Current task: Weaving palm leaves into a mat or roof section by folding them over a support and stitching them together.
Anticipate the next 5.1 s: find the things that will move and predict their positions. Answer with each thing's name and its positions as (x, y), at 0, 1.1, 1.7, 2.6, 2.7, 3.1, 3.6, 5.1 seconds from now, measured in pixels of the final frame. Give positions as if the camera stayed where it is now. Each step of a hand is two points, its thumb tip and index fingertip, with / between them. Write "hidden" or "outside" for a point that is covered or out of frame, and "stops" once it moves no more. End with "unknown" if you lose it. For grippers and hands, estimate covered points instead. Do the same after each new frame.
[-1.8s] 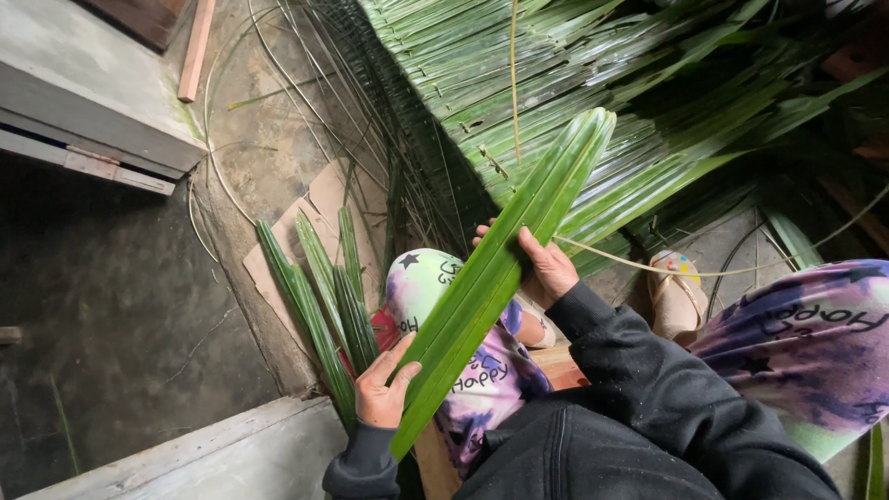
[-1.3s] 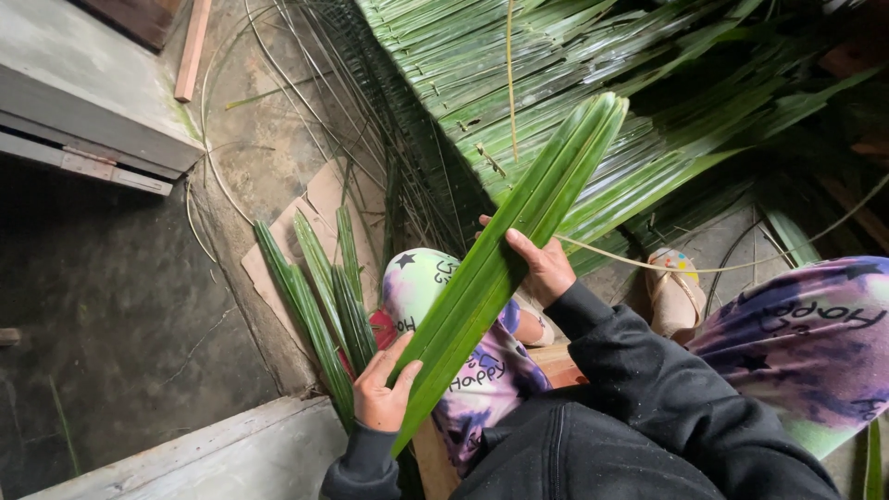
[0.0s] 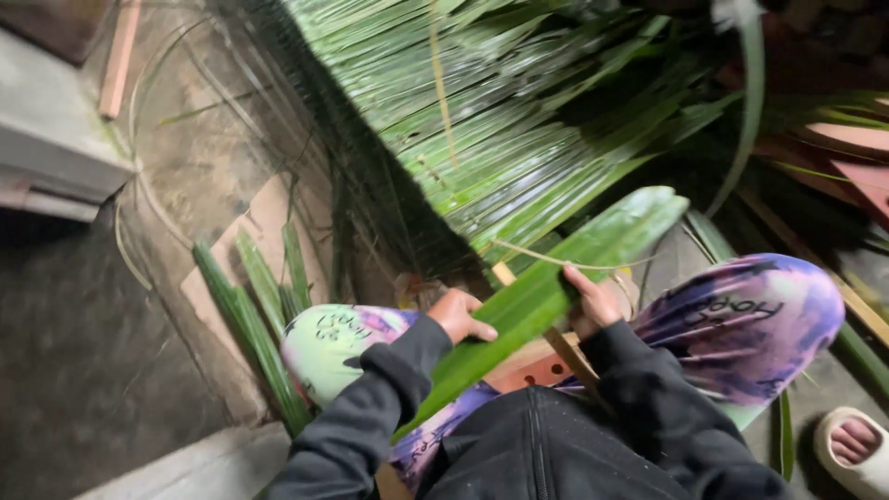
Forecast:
broad green palm leaves: (521, 308) (515, 285) (514, 282) (562, 248) (568, 244) (578, 240) (581, 245) (590, 265)
left hand: (498, 340)/(490, 326) (498, 309)/(490, 298) (499, 304)/(483, 288) (519, 269)/(506, 276) (518, 269)/(502, 275) (523, 273)/(510, 277) (526, 273)/(513, 277) (504, 266)/(498, 279)
right hand: (561, 254)/(556, 275) (530, 257)/(538, 261) (524, 255)/(531, 263) (530, 255)/(536, 265) (526, 273)/(536, 265) (531, 253)/(557, 268) (553, 269)/(542, 298) (606, 232)/(621, 253)

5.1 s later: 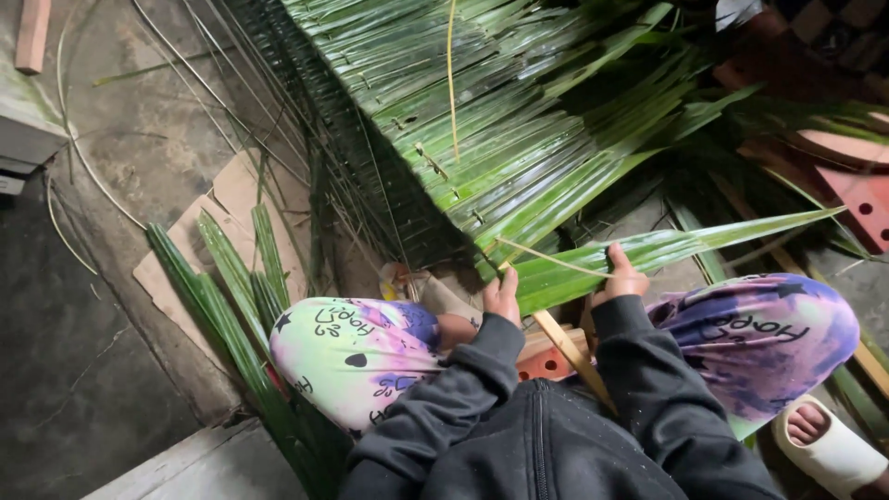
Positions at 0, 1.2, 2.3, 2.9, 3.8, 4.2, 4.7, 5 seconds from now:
broad green palm leaves: (597, 267) (586, 261) (584, 261) (569, 233) (560, 222) (562, 216) stops
palm thatch panel on wooden slat: (465, 104) (465, 104) (465, 104) (465, 104) (465, 104) (465, 104) (464, 83) (463, 82)
long thin stitching strip: (569, 265) (569, 265) (569, 265) (569, 265) (569, 265) (569, 265) (705, 115) (597, 89)
left hand: (511, 266)/(501, 278) (509, 258)/(499, 273) (502, 282)/(501, 300) (486, 271)/(495, 284) (506, 247)/(476, 250) (501, 245)/(475, 253) (446, 146)/(437, 147) (431, 105)/(430, 109)
right hand: (615, 234)/(626, 255) (598, 226)/(608, 245) (599, 227)/(609, 250) (586, 209)/(596, 226) (573, 185)/(575, 207) (516, 223)/(523, 232) stops

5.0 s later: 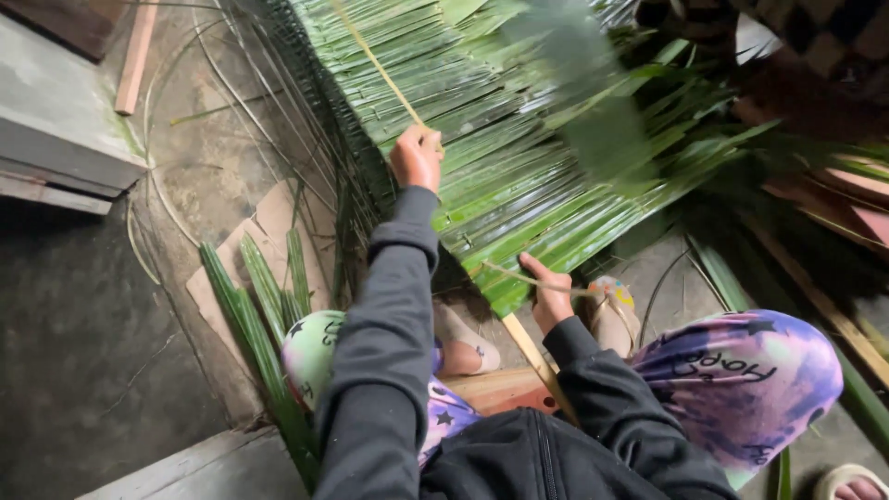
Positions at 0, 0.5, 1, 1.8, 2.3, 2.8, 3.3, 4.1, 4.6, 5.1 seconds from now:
broad green palm leaves: (563, 247) (560, 255) (561, 252) (559, 249) (566, 265) (565, 261) (558, 265) (567, 268) (568, 270) (557, 270)
palm thatch panel on wooden slat: (472, 118) (477, 137) (473, 138) (475, 133) (478, 149) (478, 153) (466, 169) (480, 165) (480, 164) (472, 157)
long thin stitching strip: (604, 125) (638, 472) outside outside (685, 456) (708, 480) (716, 462) (736, 478) (740, 497) outside
left hand: (439, 140)/(439, 144) (487, 270)/(478, 269) (497, 269)/(486, 271) (483, 274)/(475, 275) (482, 307)/(484, 291) (482, 326)/(484, 312) (504, 322)/(500, 310) (501, 310)/(504, 310) (496, 311)/(503, 309) (475, 305)/(477, 307)

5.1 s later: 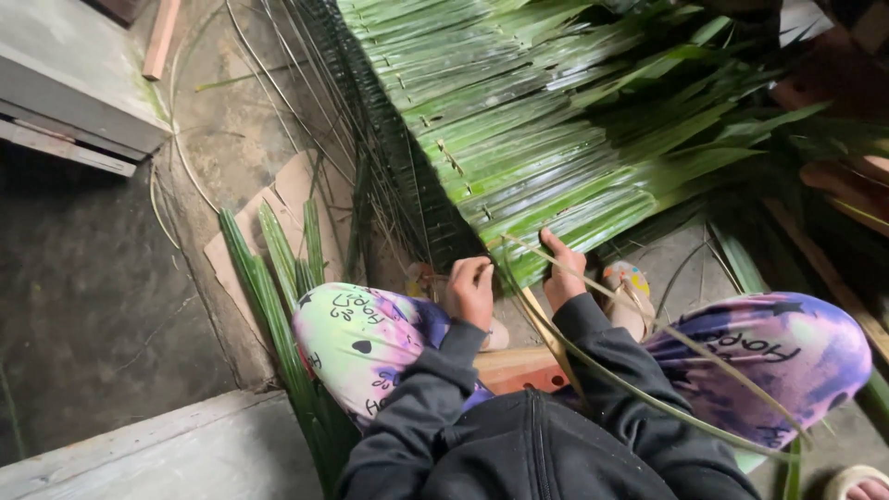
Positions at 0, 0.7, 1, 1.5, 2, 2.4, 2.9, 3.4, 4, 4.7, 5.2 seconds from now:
broad green palm leaves: (576, 239) (584, 229) (590, 229) (589, 232) (585, 230) (578, 228) (580, 226) (581, 227) (582, 226) (597, 187) (587, 203)
palm thatch panel on wooden slat: (500, 111) (497, 102) (500, 100) (497, 97) (492, 99) (491, 100) (500, 98) (504, 101) (503, 105) (539, 60) (501, 81)
long thin stitching strip: (778, 447) (560, 248) (498, 261) (434, 221) (502, 170) (543, 135) (657, 144) (718, 98) (646, 391) (589, 230) (589, 230)
left hand: (492, 269)/(494, 271) (512, 239)/(516, 253) (135, 360)/(288, 217) (385, 90)/(401, 92) (486, 200)/(479, 197) (573, 300)/(572, 307) (582, 288)/(581, 291) (589, 295)/(596, 290) (627, 364)/(622, 368) (506, 161)/(486, 151) (495, 175)/(471, 190)
right hand: (538, 221)/(552, 236) (540, 223)/(549, 234) (549, 229)/(549, 235) (541, 227)/(552, 238) (540, 225)/(551, 235) (544, 229)/(550, 239) (548, 232)/(547, 239) (550, 230)/(550, 239) (553, 235)/(546, 231) (566, 178)/(566, 185) (540, 211)/(538, 221)

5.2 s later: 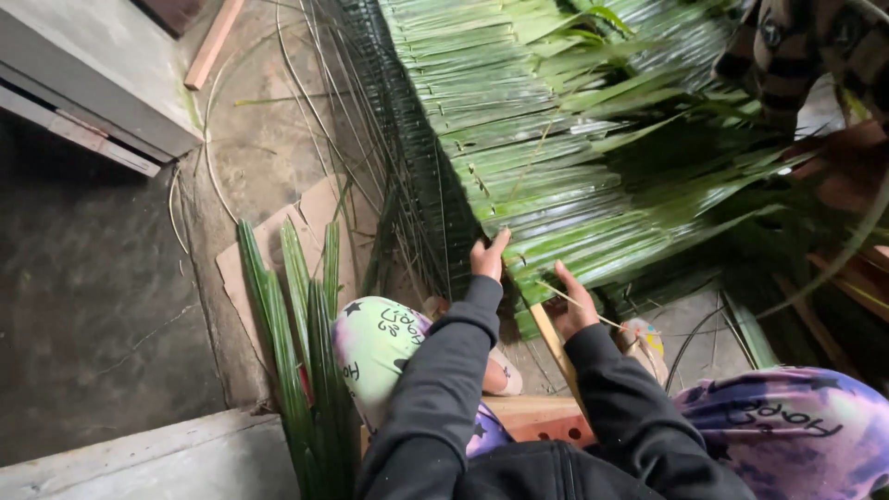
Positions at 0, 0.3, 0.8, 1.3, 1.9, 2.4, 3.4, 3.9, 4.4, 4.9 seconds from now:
palm thatch panel on wooden slat: (528, 132) (530, 129) (547, 137) stops
dark green palm leaf: hidden hidden hidden (322, 328) (329, 352) (343, 266) (425, 289) (448, 301) (455, 280) (444, 288)
dark green palm leaf: hidden hidden hidden hidden hidden (318, 362) (318, 362) (318, 362) (333, 347) (309, 327)
left hand: (514, 220)/(487, 230) (492, 232)/(485, 236) (356, 260)/(341, 246) (349, 356)/(348, 354) (394, 350)/(382, 351) (350, 321)/(337, 309) (408, 393)/(400, 371) (388, 369)/(395, 371) (349, 381)/(329, 375) (317, 359)/(304, 352)
right hand: (555, 259)/(551, 268) (555, 264)/(555, 277) (590, 265)/(565, 281) (590, 326)/(595, 310) (587, 321)/(591, 301) (600, 319)/(596, 301) (438, 233)/(439, 208) (456, 231)/(447, 218) (469, 211)/(452, 197) (461, 205)/(448, 192)

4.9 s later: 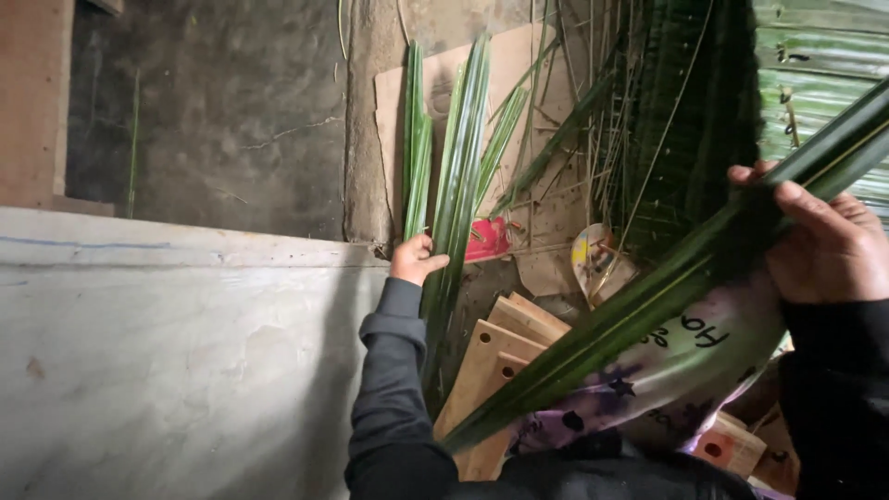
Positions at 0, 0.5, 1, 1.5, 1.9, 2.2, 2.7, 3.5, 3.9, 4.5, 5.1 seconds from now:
dark green palm leaf: (681, 278) (687, 273) (711, 297) (718, 293) (713, 284) (707, 285) (693, 264) (649, 317) (672, 305) (681, 288) (672, 287)
dark green palm leaf: (450, 229) (551, 229) (470, 242) (498, 241) stops
light green palm leaf: (453, 118) (453, 118) (453, 118) (453, 118) (457, 151) (432, 154) (413, 173) (549, 229) (688, 274) (700, 281) (681, 278)
left hand: (443, 262)/(434, 250) (507, 298)/(504, 268) (465, 256)/(461, 240) (436, 250)/(432, 238) (439, 243)/(430, 240) (423, 215)/(416, 209) (413, 204)/(412, 191) (471, 288)/(487, 279) (564, 381)/(559, 346) (594, 371)/(585, 342) (603, 365)/(594, 336)
right hand: (787, 194)/(771, 169) (803, 208)/(765, 176) (805, 228)/(768, 197) (817, 209)/(786, 187) (802, 202)/(773, 182) (803, 199)/(770, 178) (772, 201)/(739, 179) (760, 220)/(742, 199) (771, 226)/(742, 198) (648, 329)/(652, 317) (646, 324)/(648, 314)

